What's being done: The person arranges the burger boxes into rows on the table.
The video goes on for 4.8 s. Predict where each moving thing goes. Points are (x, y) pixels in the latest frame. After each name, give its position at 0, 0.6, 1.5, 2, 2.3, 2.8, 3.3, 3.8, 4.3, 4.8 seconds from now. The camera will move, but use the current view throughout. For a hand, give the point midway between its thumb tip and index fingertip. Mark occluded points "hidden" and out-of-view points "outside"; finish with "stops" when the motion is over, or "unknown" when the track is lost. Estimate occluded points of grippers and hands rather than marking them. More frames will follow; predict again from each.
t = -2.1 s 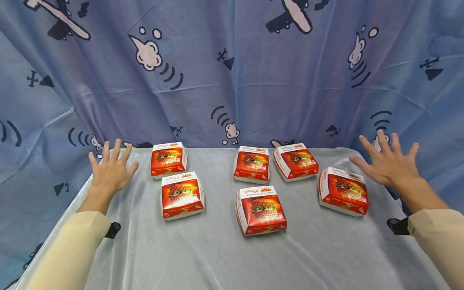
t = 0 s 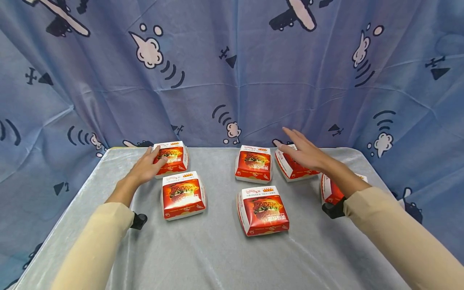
red and white burger box: (170, 159) (171, 158) (180, 157) (183, 156) (186, 157) (189, 157) (191, 158) (193, 158) (197, 158) (198, 158)
left hand: (171, 151) (170, 154) (180, 154) (181, 154) (184, 154) (187, 154) (189, 154) (192, 155) (193, 156) (195, 157)
right hand: (287, 135) (272, 135) (250, 138) (237, 140) (229, 141) (218, 147) (211, 156) (209, 164) (214, 162) (215, 160)

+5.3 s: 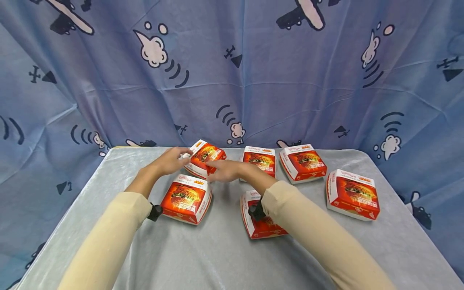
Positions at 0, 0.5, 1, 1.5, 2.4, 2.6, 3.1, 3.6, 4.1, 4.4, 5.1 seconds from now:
right hand: (214, 170) (218, 164) (216, 167) (216, 162) (219, 168) (219, 167) (215, 167) (218, 166) (220, 162) (219, 162) (218, 165)

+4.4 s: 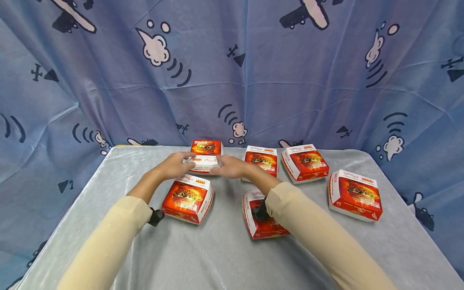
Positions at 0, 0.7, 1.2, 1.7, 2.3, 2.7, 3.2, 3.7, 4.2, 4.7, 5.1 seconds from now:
red and white burger box: (188, 199) (188, 199) (188, 199) (188, 199) (188, 199) (192, 200) (198, 200) stops
left hand: (204, 159) (202, 160) (201, 160) (193, 166) (193, 182) (197, 183) (201, 185) (201, 184) (202, 184) (202, 182) (206, 179)
right hand: (221, 162) (220, 164) (220, 163) (225, 166) (226, 182) (223, 185) (222, 188) (221, 191) (221, 187) (218, 195) (218, 195)

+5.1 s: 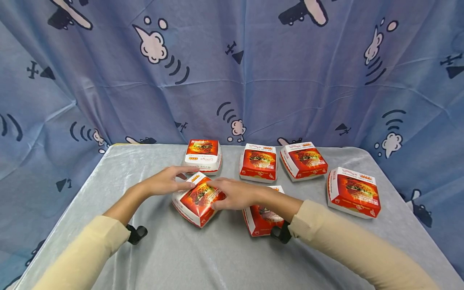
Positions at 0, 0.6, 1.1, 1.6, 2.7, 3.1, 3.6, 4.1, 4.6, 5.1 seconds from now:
left hand: (205, 177) (204, 182) (201, 185) (208, 182) (204, 181) (203, 180) (199, 181) (195, 181) (194, 181) (193, 171)
right hand: (217, 193) (216, 191) (218, 196) (220, 194) (216, 194) (216, 194) (217, 190) (217, 186) (216, 186) (221, 181)

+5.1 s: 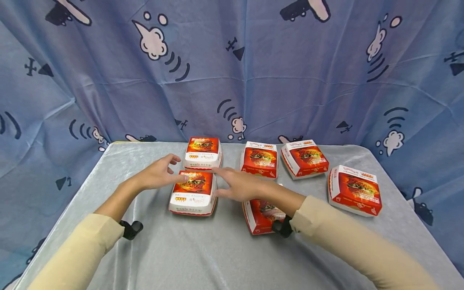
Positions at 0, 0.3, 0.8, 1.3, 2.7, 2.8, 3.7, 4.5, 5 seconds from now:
red and white burger box: (269, 209) (269, 209) (269, 209) (269, 209) (268, 209) (267, 209) (264, 207) (260, 205) (259, 206)
left hand: (193, 169) (201, 161) (221, 169) (244, 183) (265, 198) (264, 198) (263, 196) (262, 197) (260, 193)
right hand: (221, 179) (235, 174) (259, 177) (275, 181) (276, 189) stops

